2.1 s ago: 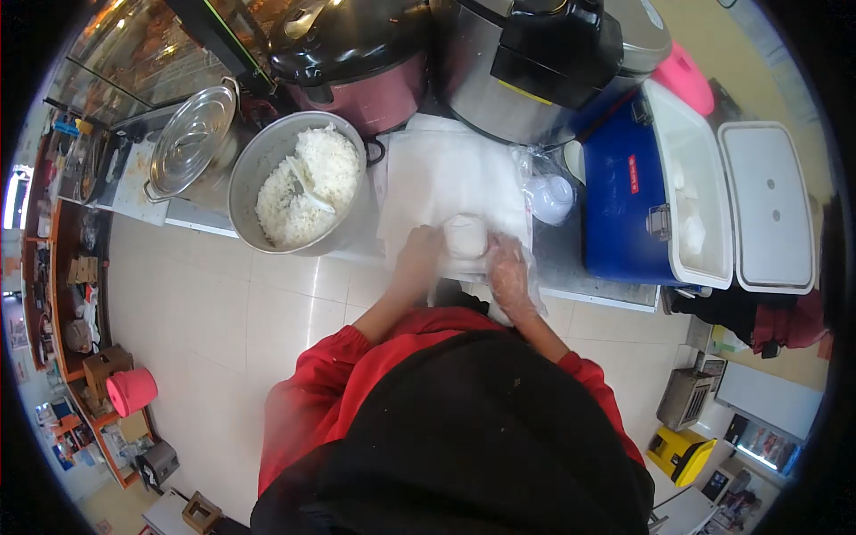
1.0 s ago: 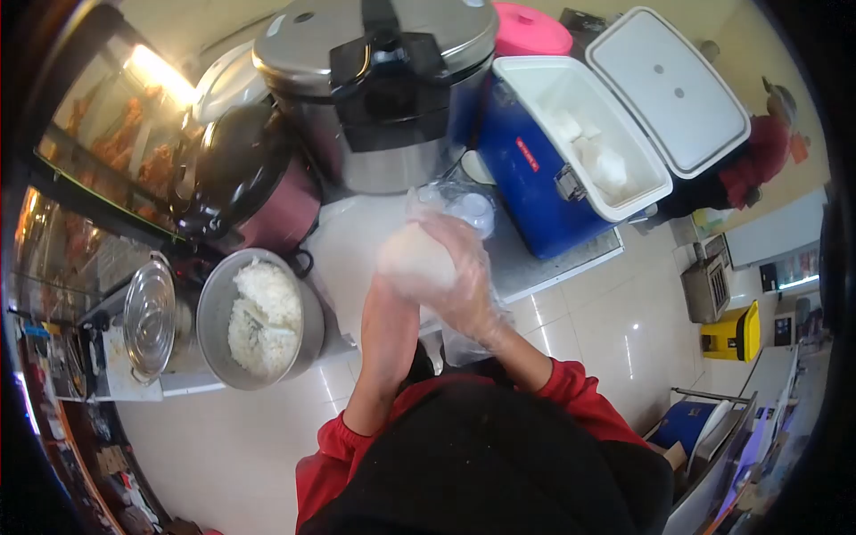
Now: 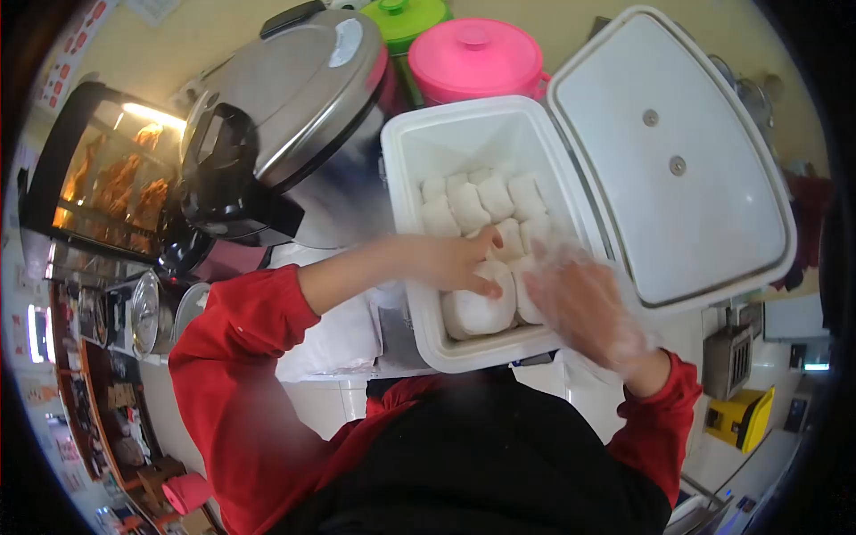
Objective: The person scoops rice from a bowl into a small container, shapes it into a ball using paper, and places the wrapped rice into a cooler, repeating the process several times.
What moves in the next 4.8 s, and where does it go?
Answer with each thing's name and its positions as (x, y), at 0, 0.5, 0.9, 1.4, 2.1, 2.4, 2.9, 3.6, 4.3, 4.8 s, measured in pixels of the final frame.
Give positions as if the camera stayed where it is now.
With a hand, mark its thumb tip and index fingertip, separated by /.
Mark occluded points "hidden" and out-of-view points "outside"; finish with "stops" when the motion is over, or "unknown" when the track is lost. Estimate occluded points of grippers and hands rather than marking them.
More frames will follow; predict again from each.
paper-wrapped rice ball: (481, 300) (461, 301) (461, 301) hidden hidden hidden hidden hidden hidden hidden
small plastic-lined bowl: (385, 282) (385, 282) (389, 274) (262, 338) (194, 388) (204, 383) (194, 384) (197, 386) (174, 355) (176, 329)
white rice paddle: (211, 340) (211, 340) (211, 340) (211, 340) (182, 329) (201, 323) (191, 328) (212, 342) (185, 321) (188, 336)
left hand: (496, 295)/(494, 249) (321, 360)/(326, 358) (230, 396)/(242, 404) (188, 368)/(199, 348) (170, 400)/(185, 385) (180, 388)/(195, 373) (168, 387)/(187, 371) (177, 387)/(185, 371) (163, 364)/(160, 347) (147, 326)/(169, 313)
right hand: (541, 285)/(549, 254) (388, 397)/(376, 367) (366, 280)/(386, 255) (239, 344)/(242, 324) (178, 332)/(177, 328) (194, 323)/(197, 322) (184, 326)/(188, 327) (205, 345)/(217, 340) (181, 335)/(189, 326) (198, 367)/(180, 342)

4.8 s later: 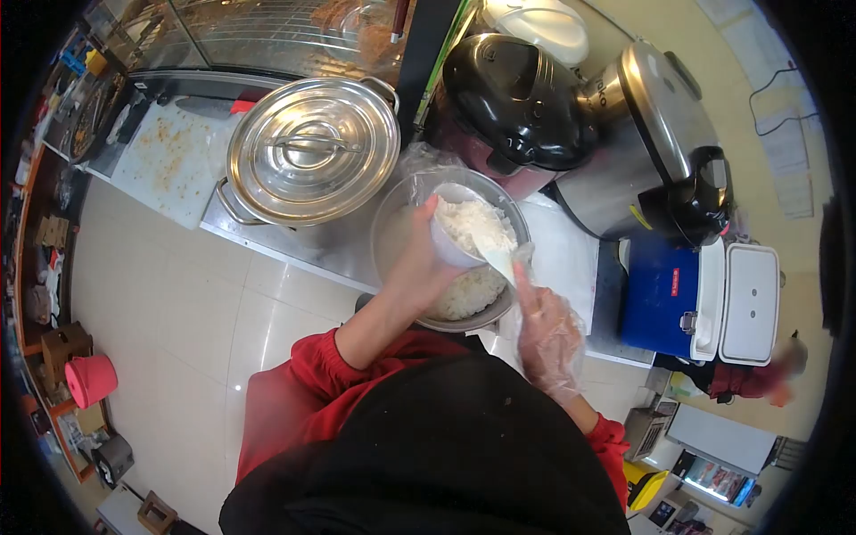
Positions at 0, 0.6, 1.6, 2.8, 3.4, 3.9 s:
small plastic-lined bowl: (471, 226) (358, 299) (413, 255) (442, 230) (443, 243) (439, 256)
white rice paddle: (494, 250) (466, 226) (489, 242) (476, 255) (459, 246) (455, 244)
left hand: (430, 189)/(476, 196) (299, 307)/(345, 282) (423, 277)/(393, 222) (400, 192)/(463, 195) (425, 218)/(440, 206) (403, 221)/(439, 219)
right hand: (534, 311)/(525, 264) (488, 240)/(496, 238) (502, 297)/(511, 257) (518, 288)/(514, 254) (502, 271)/(486, 256) (487, 277)/(481, 254)

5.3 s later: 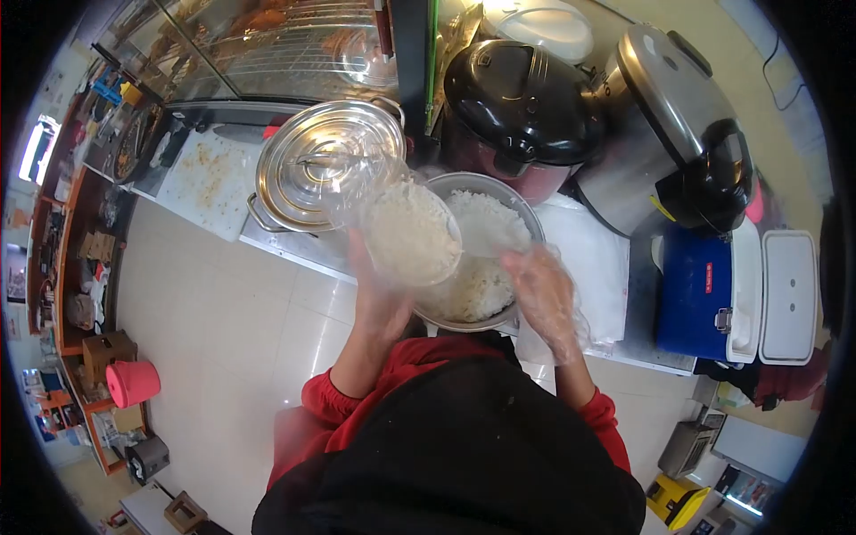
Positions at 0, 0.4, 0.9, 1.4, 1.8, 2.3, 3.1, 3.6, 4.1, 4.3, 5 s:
paper-wrapped rice ball: hidden hidden hidden hidden hidden hidden hidden (596, 287) (613, 294) (606, 292) (577, 297)
small plastic-lined bowl: (411, 235) (413, 251) (566, 300) (664, 341) (660, 336) (650, 339) (585, 283) (637, 282) (644, 291) stops
white rice paddle: (490, 238) (490, 257) stops
left hand: (345, 223)/(394, 199) (349, 239)/(401, 219) (552, 280)/(563, 262) (674, 307)/(672, 300) (674, 306)/(672, 303) (632, 309)/(631, 273) (561, 312)/(560, 304) (552, 349)/(559, 333) (567, 323)/(569, 315) (567, 315)/(571, 304) (536, 278)/(529, 271)
right hand: (512, 259)/(510, 246) (476, 275)/(481, 201) (574, 362)/(590, 281) (675, 350)/(690, 296) (727, 342)/(728, 289) (675, 327)/(658, 310) (577, 280)/(586, 264) (661, 274)/(648, 266) (625, 345)/(633, 316) (625, 333)/(625, 326) (619, 300)/(617, 298)

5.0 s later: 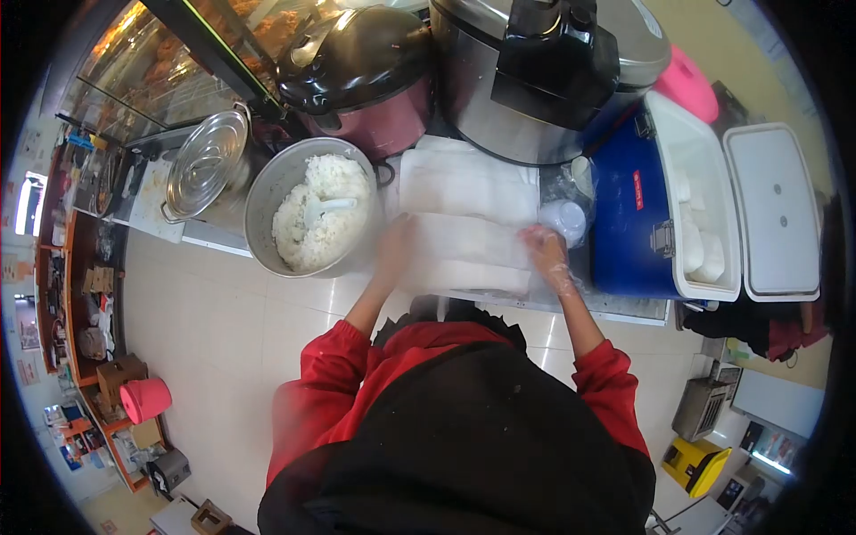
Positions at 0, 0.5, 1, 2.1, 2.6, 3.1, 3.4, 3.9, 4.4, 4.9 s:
paper-wrapped rice ball: (467, 238) (461, 234) (473, 229) (469, 243) (475, 228) (477, 228) (475, 239) (467, 221) (539, 241) (679, 205)
left hand: (412, 225)/(409, 220) (440, 207)/(446, 185) (452, 185)/(448, 171) (444, 252)/(457, 232) (447, 230)/(443, 214) (450, 222)/(447, 212) (449, 246)/(451, 234) (452, 256)/(450, 235) (557, 255)/(553, 208) (720, 211)/(693, 174)
right hand: (524, 236)/(525, 234) (462, 265)/(460, 227) (496, 240)/(502, 206) (486, 264)/(485, 236) (504, 231)/(503, 220) (508, 230)/(507, 221) (495, 258)/(498, 234) (453, 218)/(482, 210) (559, 256)/(582, 200) (796, 321)/(789, 289)

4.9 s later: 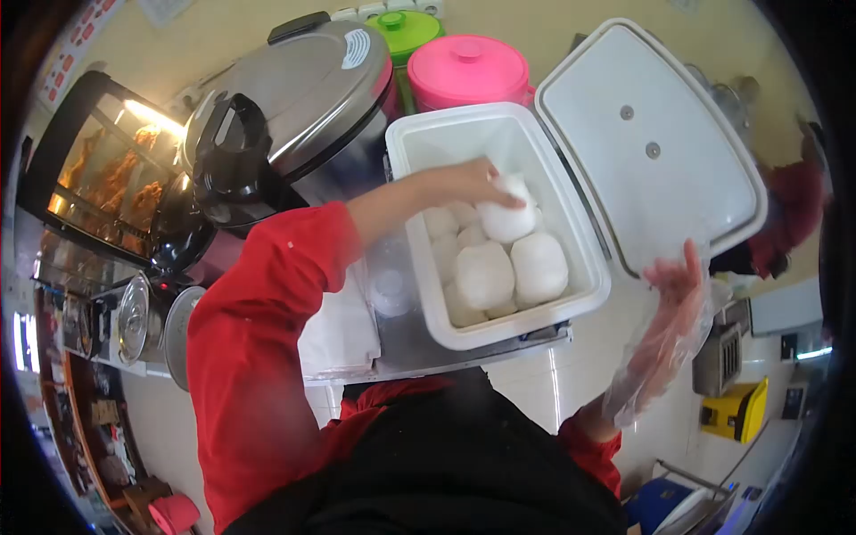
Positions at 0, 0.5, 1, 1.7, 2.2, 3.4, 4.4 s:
small plastic-lined bowl: (389, 289) (389, 289) (383, 285) (201, 425) (176, 408) (186, 395) (170, 344)
white rice paddle: (212, 336) (212, 336) (212, 336) (210, 336) (208, 337) (210, 361) (172, 336)
left hand: (524, 201)/(494, 172) (502, 195)/(497, 181) (182, 408)/(179, 410) (184, 429)/(185, 407) (162, 424)/(179, 403) (168, 394)/(184, 383) (149, 335)/(171, 323)
right hand: (703, 305)/(687, 246) (585, 322)/(569, 286) (361, 290)/(380, 265) (162, 368)/(163, 356) (201, 321)/(199, 315) (200, 361)/(214, 358) (188, 359)/(165, 337)

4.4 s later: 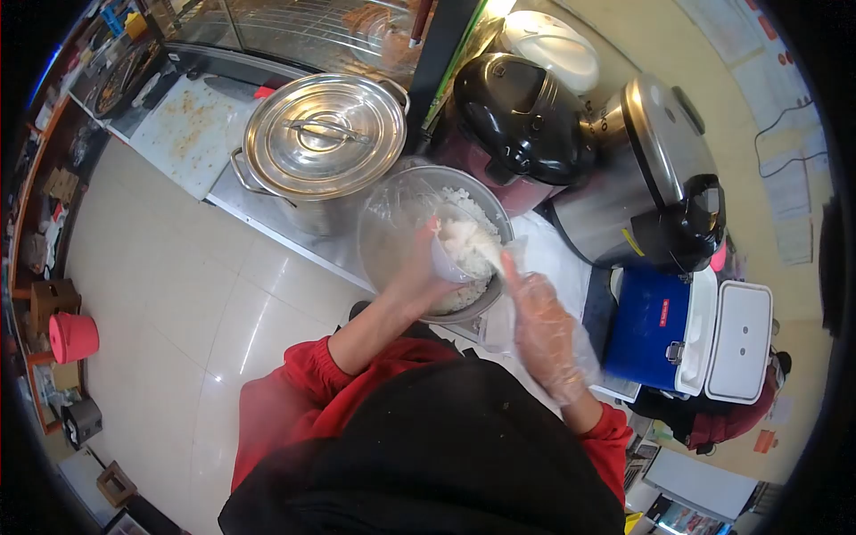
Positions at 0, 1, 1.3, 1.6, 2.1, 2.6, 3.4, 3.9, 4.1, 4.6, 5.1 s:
small plastic-lined bowl: (461, 249) (453, 257) (462, 252) (457, 256) (439, 259) (329, 289) (404, 247) (460, 226) (458, 233) (434, 222) (439, 229)
white rice paddle: (484, 246) (463, 261) (464, 251) (492, 242) (461, 263) (430, 232) (459, 231) (521, 229) (498, 249) (468, 249) (470, 243)
left hand: (433, 209)/(467, 217) (422, 220)/(457, 220) (421, 219)/(464, 222) (409, 221)/(461, 222) (395, 225)/(448, 221) (273, 286)/(328, 265) (385, 254)/(382, 226) (421, 196)/(470, 198) (420, 199)/(471, 200) (382, 204)/(442, 196) (407, 211)/(447, 202)
right hand: (526, 306)/(512, 256) (519, 309)/(492, 265) (531, 302)/(497, 260) (544, 297)/(518, 254) (538, 293)/(518, 272) (451, 229)/(454, 225) (491, 278)/(487, 238) (552, 309)/(549, 258) (517, 302)/(501, 256) (509, 275)/(493, 248) (507, 267)/(487, 248)

